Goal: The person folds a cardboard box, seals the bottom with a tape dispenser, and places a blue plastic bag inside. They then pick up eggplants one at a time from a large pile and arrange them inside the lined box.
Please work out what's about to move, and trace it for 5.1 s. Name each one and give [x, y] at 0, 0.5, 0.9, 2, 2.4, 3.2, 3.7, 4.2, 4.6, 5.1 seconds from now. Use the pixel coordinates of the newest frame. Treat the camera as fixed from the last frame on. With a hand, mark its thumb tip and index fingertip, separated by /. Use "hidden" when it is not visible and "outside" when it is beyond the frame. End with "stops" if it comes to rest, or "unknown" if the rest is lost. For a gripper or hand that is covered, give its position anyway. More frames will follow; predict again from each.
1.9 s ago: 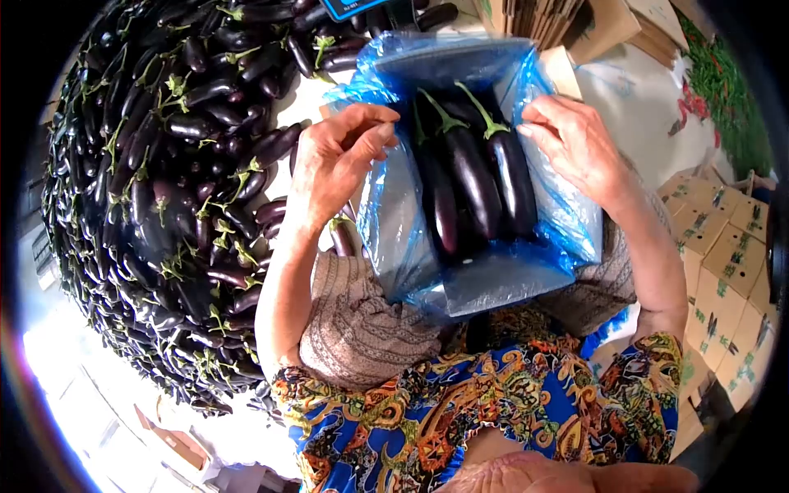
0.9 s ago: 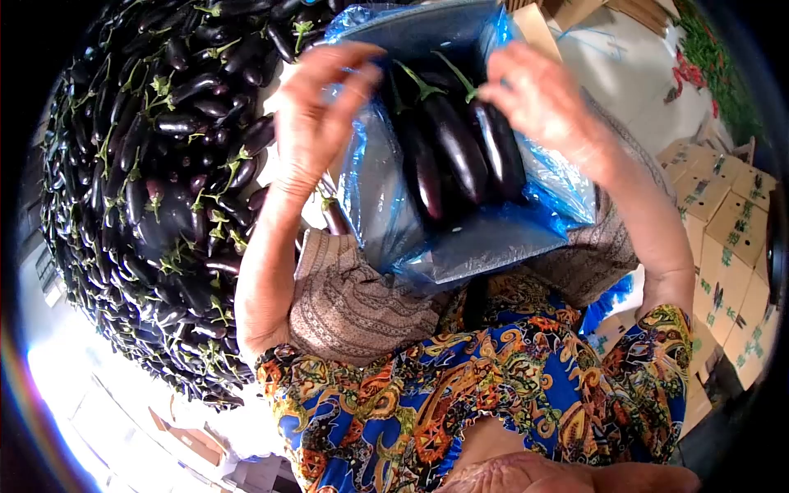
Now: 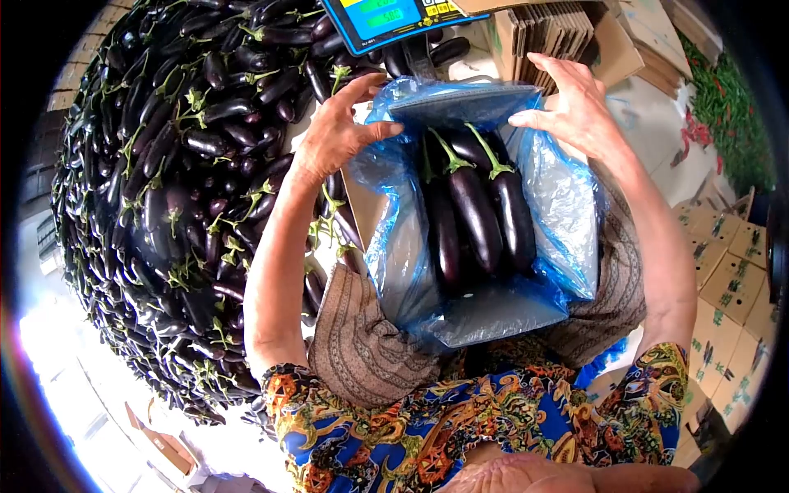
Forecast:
plump dark eggplant: [476, 214] [476, 214] [478, 221] [306, 209] [273, 274] [282, 274] [282, 274] [282, 274] [282, 274] hidden
long dark eggplant: hidden hidden hidden [265, 344] [265, 344] [265, 344] [265, 344] [258, 369] [288, 349] [307, 323]
slender reddish-purple eggplant: [444, 232] [444, 232] [444, 232] hidden hidden hidden hidden hidden hidden [499, 223]
left hand: [403, 133]/[383, 77] [381, 115]/[371, 82] [385, 142]/[385, 120] [323, 279]/[299, 195] [282, 282]/[265, 286] [265, 296]/[265, 302] [285, 324]/[280, 339] [286, 324]/[296, 330] [334, 322]/[336, 322] [309, 333]/[299, 311]
right hand: [521, 122]/[533, 54] [533, 91]/[543, 58] [469, 175]/[477, 152] [343, 182]/[337, 114] [492, 180]/[494, 161] [483, 176]/[477, 167] [484, 177]/[481, 167] [491, 171]/[487, 164] [498, 171]/[490, 162] [490, 199]/[520, 184]

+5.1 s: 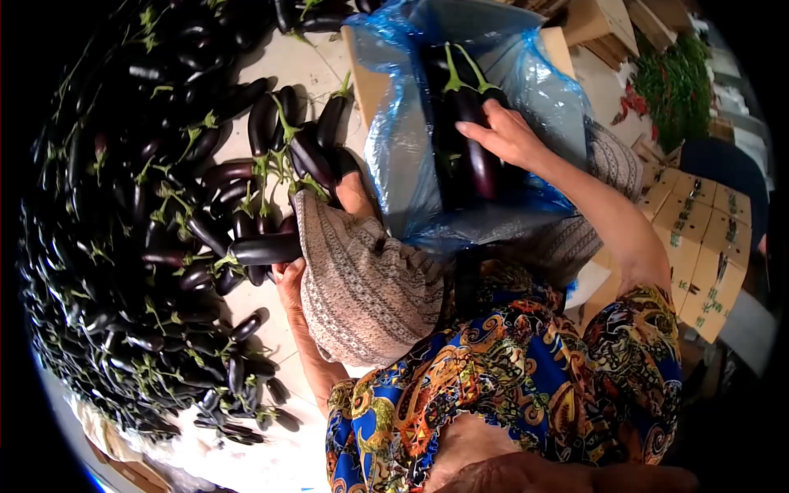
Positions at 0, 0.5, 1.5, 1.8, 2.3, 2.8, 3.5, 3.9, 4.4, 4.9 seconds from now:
long dark eggplant: [266, 249] [269, 208] [283, 38] [475, 19] [485, 110] [437, 133] [417, 139] [412, 144] [410, 133] [410, 133]
slender reddish-purple eggplant: [476, 145] [465, 132] [463, 146] [469, 139] [464, 149] [459, 146] [461, 143] [458, 146] [448, 149] [448, 149]
left hand: [251, 296]/[236, 271] [232, 268]/[222, 229] [259, 209]/[230, 117] [360, 141]/[327, 91] [468, 102]/[428, 67] [422, 103]/[414, 94] [412, 83]/[405, 72] [419, 71]/[419, 56] [437, 80]/[446, 57] [383, 35]/outside
right hand: [461, 126]/[487, 118] [460, 126]/[494, 114] [450, 102]/[422, 95] [458, 87]/[431, 68] [469, 103]/[452, 87] [470, 101]/[443, 84] [463, 126]/[451, 89] [456, 125]/[445, 77] [472, 90]/[481, 70] [501, 45]/[510, 5]

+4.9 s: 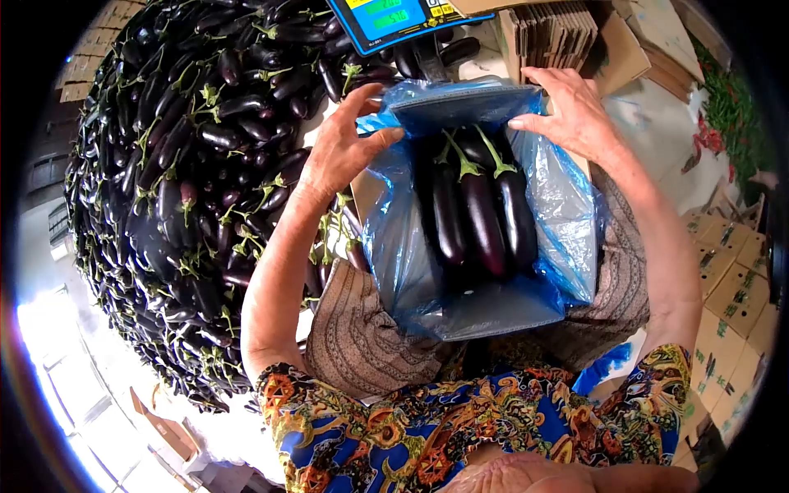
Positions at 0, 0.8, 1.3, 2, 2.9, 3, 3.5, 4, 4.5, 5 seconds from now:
long dark eggplant: [448, 212] [448, 212] [448, 212] [448, 212] [448, 212] [448, 212] [430, 239] [386, 218] [414, 233] [456, 220]
slender reddish-purple eggplant: [483, 222] [483, 222] [483, 222] [483, 222] [483, 222] [483, 222] [483, 222] [483, 222] [498, 214] [518, 213]
left hand: [400, 135]/[375, 88] [378, 127]/[378, 101] [374, 122]/[374, 109] [371, 145]/[386, 129] [456, 231]/[475, 213] [454, 223]/[470, 207] [438, 188]/[422, 148] [384, 195]/[341, 121] [412, 216]/[377, 150] [472, 183]/[456, 138]
right hand: [519, 123]/[528, 69] [524, 116]/[526, 85] [529, 97]/[540, 96] [489, 156]/[493, 145] [485, 148]/[491, 133] [475, 141]/[475, 128] [468, 147]/[449, 140] [446, 166]/[435, 114] [477, 185]/[478, 146] [507, 181]/[511, 158]

